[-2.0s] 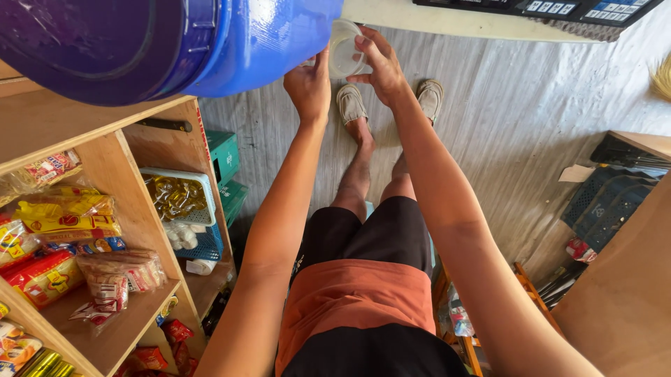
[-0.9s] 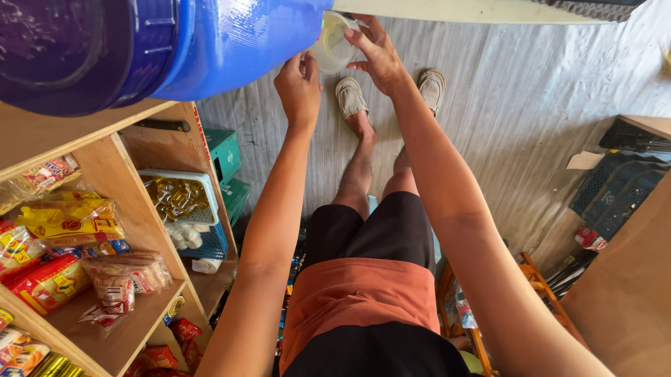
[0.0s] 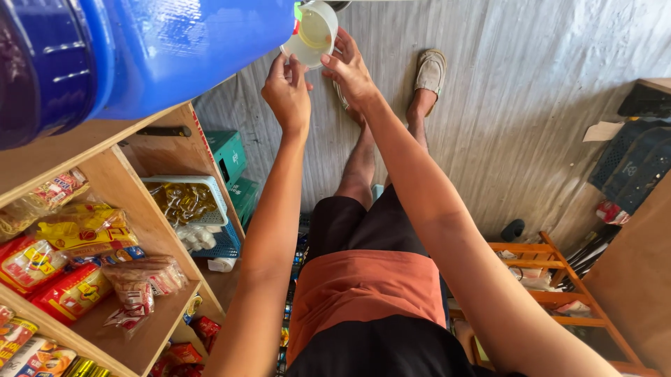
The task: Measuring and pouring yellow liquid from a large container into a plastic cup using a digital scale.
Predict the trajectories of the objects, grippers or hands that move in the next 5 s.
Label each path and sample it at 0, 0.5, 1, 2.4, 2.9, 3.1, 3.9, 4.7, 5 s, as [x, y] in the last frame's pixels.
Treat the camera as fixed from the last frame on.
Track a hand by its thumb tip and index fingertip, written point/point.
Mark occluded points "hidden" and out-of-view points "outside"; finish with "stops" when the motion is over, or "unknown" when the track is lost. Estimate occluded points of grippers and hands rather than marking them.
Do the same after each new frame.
left hand: [295, 56]/[296, 50] [295, 43]/[280, 37] [291, 36]/[283, 34] [292, 35]/[287, 33] [291, 36]/[287, 31] [289, 37]/[285, 36] [287, 35]/[285, 34] [282, 33]/[294, 33] [292, 28]/[298, 28]

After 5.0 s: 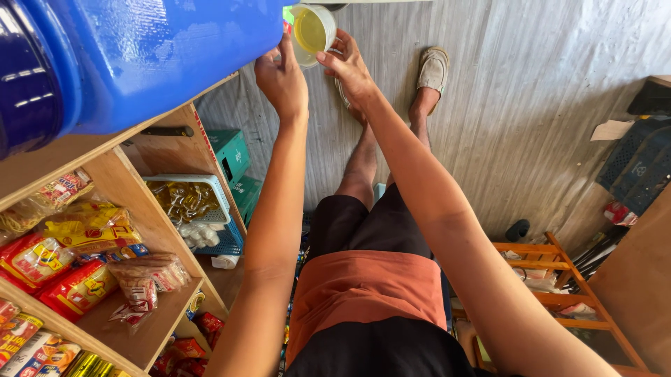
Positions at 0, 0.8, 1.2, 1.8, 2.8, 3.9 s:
translucent plastic measuring cup: [312, 34] [313, 32] [314, 32] [312, 34] [314, 38] [308, 67]
left hand: [281, 29]/[289, 28] [279, 31]/[287, 25] [279, 35]/[297, 39] [278, 35]/[285, 35] [284, 36]/[287, 39] [287, 85]/[283, 78]
right hand: [321, 55]/[332, 29] [323, 54]/[335, 27] [324, 53]/[335, 27] [323, 54]/[333, 27] [325, 58]/[332, 32] [324, 79]/[333, 57]

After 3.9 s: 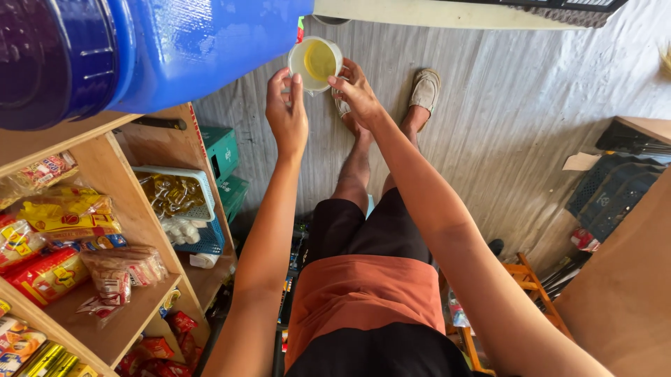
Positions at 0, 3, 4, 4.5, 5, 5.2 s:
translucent plastic measuring cup: [316, 64] outside outside [64, 331] [241, 134] [249, 107]
dark blue screw cap of the jug: [50, 61] [50, 61] [50, 61] [50, 61] [133, 76] [171, 39]
left hand: [296, 77]/[292, 70] outside outside unknown
right hand: [331, 77]/[340, 58] [213, 261]/[192, 209] [227, 265]/[141, 168] [220, 284]/[22, 172] [283, 215]/[190, 57] [290, 194]/[222, 27]

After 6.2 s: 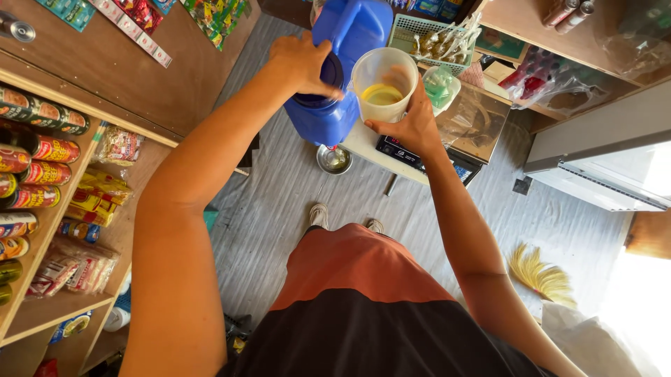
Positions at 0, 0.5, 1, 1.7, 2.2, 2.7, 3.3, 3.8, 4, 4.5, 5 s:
translucent plastic measuring cup: [385, 86] [387, 79] [351, 60] [344, 65] [342, 65] [341, 65] [345, 53] [364, 35] [355, 32] [344, 34] [337, 39]
dark blue screw cap of the jug: [322, 75] [321, 72] [271, 59] [270, 61] [269, 61] [269, 60] [271, 60] [301, 76] [306, 81] [311, 85] [298, 85]
left hand: [331, 104]/[330, 50] [333, 98]/[321, 40] [284, 89]/[281, 25] [281, 99]/[287, 32] [280, 99]/[289, 31] [281, 99]/[289, 31] [281, 100]/[284, 28] [311, 112]/[318, 46] [316, 117]/[320, 52] [322, 116]/[321, 61] [310, 120]/[309, 44]
right hand: [368, 124]/[397, 66] [374, 117]/[401, 59] [360, 93]/[364, 33] [361, 96]/[351, 34] [359, 96]/[348, 35] [358, 96]/[350, 33] [339, 93]/[359, 31] [342, 73]/[375, 15] [332, 74]/[365, 12] [322, 73]/[354, 16] [316, 79]/[348, 22]

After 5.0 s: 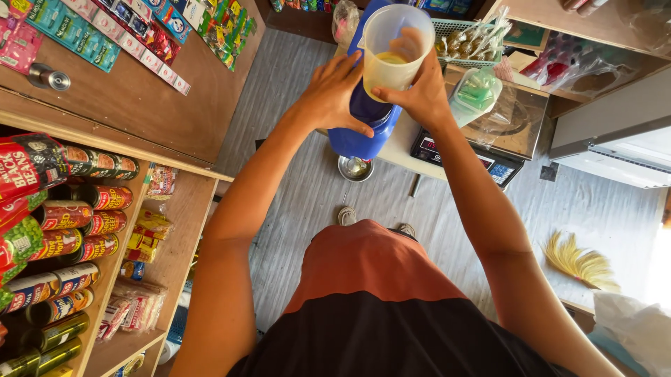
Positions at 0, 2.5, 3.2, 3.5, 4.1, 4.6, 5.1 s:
translucent plastic measuring cup: [395, 51] hidden [428, 65] [426, 69] [408, 75] stops
dark blue screw cap of the jug: [370, 105] [370, 105] [373, 97] [375, 92] [339, 75] stops
right hand: [375, 94]/[406, 32] [380, 121]/[412, 56] [407, 103]/[446, 38] [415, 103]/[445, 41] [420, 106]/[417, 46] [418, 106]/[412, 44] [416, 107]/[411, 44]

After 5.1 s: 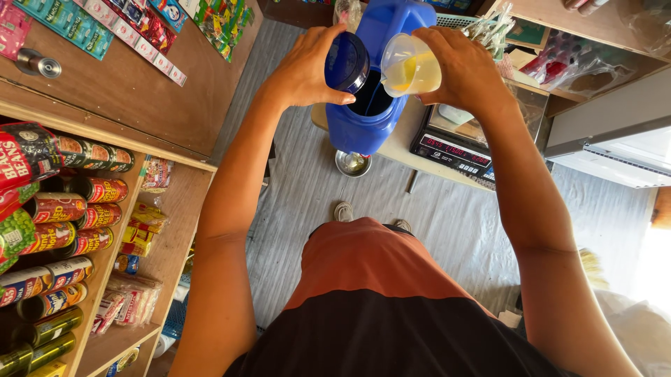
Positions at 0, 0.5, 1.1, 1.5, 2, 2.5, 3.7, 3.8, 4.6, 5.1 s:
translucent plastic measuring cup: [410, 65] [414, 61] [443, 58] [449, 65] stops
dark blue screw cap of the jug: [346, 64] [345, 60] [378, 91] [377, 95] [376, 90] [375, 98] stops
left hand: [347, 102]/[342, 25] [347, 100]/[341, 19] [376, 127]/[385, 54] [362, 130]/[396, 70] [373, 126]/[394, 61] [358, 135]/[405, 77] [377, 125]/[395, 65] [369, 126]/[400, 73] [384, 125]/[379, 57] [373, 128]/[391, 62]
right hand: [421, 98]/[417, 32] [410, 100]/[427, 31] [419, 95]/[461, 32] [425, 100]/[469, 37] [426, 101]/[472, 38] [423, 102]/[468, 40] [422, 100]/[468, 37] stops

